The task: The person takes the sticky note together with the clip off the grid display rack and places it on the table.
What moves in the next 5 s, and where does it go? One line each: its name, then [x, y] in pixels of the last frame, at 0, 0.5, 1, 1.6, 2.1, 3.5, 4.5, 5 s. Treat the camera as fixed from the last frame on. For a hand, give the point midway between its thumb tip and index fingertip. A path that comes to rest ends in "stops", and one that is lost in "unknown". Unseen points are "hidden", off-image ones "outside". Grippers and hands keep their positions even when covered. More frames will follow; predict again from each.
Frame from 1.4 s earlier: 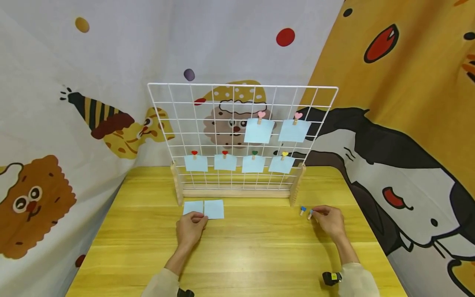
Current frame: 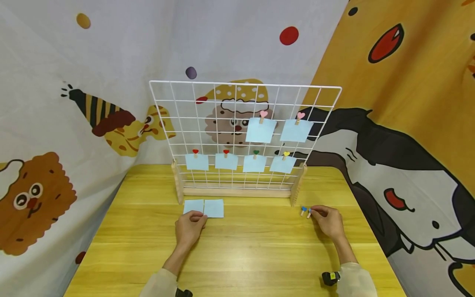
left hand: [206, 217] [206, 218] [203, 214] [208, 204] [221, 187] [245, 156] [247, 139] [249, 137]
right hand: [313, 211] [314, 211] [314, 210] [319, 195] [309, 183] [287, 149] [275, 135] [273, 127]

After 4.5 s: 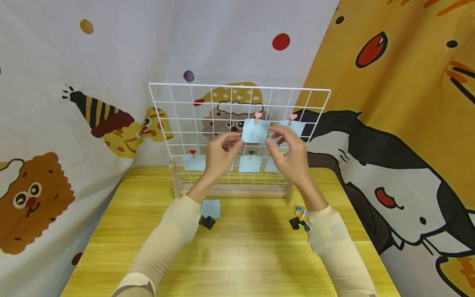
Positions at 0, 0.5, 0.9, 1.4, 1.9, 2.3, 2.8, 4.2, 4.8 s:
light blue sticky note: [255, 132] [255, 132] [254, 132] [252, 132] [251, 132] [251, 132] [253, 132] [253, 146] [241, 161]
pink heart wooden clip: [258, 117] [258, 117] [258, 117] [258, 117] [257, 117] [256, 117] [256, 117] [263, 121] [275, 143]
left hand: [243, 139] [244, 138] [245, 137] [245, 137] [244, 137] [244, 137] [245, 137] [243, 151] [232, 168]
right hand: [269, 135] [267, 127] [264, 120] [260, 117] [258, 115] [258, 117] [257, 114] [265, 117] [278, 141]

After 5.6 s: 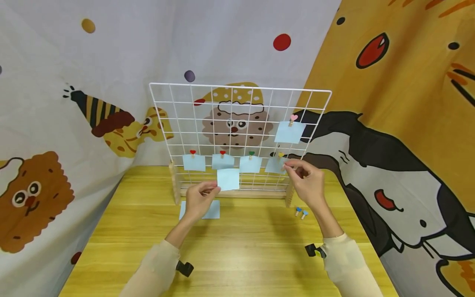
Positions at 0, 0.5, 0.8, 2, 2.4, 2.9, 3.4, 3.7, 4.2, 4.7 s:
light blue sticky note: [228, 179] [226, 188] [226, 191] [224, 204] [223, 205] [224, 206] [225, 207] [226, 207] [228, 208] [230, 208]
pink heart wooden clip: [284, 167] [290, 181] [292, 185] [311, 210] [311, 216] stops
left hand: [220, 187] [218, 196] [218, 200] [218, 213] [217, 213] [217, 214] [218, 215] [219, 215] [222, 215] [224, 214]
right hand: [287, 166] [292, 180] [295, 185] [314, 210] [314, 214] stops

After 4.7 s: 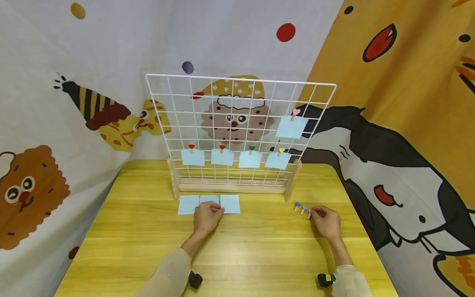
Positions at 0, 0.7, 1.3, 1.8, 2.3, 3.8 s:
left hand: [224, 210] [223, 210] [224, 208] [230, 204] [241, 199] [275, 149]
right hand: [313, 211] [313, 211] [314, 209] [317, 201] [317, 189] [304, 140]

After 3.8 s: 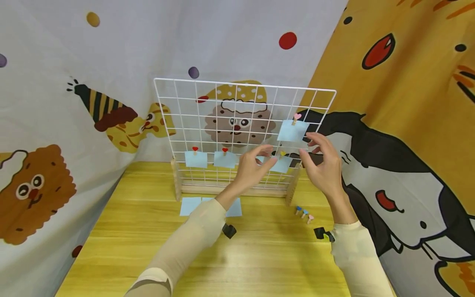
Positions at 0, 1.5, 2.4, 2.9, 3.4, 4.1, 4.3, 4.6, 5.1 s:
light blue sticky note: [292, 131] [289, 132] [289, 132] [289, 132] [290, 132] [290, 133] [290, 133] [291, 136] [283, 142]
pink heart wooden clip: [296, 118] [296, 118] [296, 118] [295, 119] [295, 120] [296, 121] [296, 121] [298, 119] [301, 129]
left hand: [276, 152] [283, 141] [284, 140] [284, 139] [284, 139] [282, 140] [282, 140] [280, 142] [272, 148]
right hand: [305, 143] [300, 122] [297, 117] [299, 116] [299, 117] [299, 118] [300, 118] [301, 117] [306, 126]

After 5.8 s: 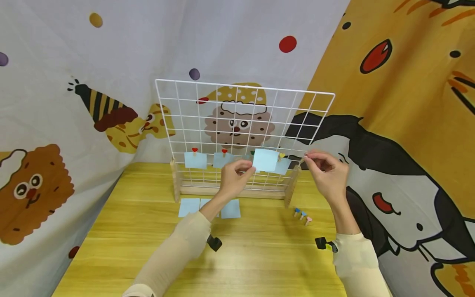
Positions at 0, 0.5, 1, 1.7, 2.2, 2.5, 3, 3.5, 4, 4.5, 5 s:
light blue sticky note: [265, 160] [256, 173] [250, 187] [245, 202] [243, 201] [244, 202] [248, 208] stops
pink heart wooden clip: [303, 160] [305, 175] [311, 193] [317, 216] [316, 225] stops
left hand: [256, 167] [248, 180] [242, 194] [239, 210] [237, 210] [238, 211] [243, 215] stops
right hand: [309, 158] [310, 175] [316, 194] [321, 214] [320, 223] stops

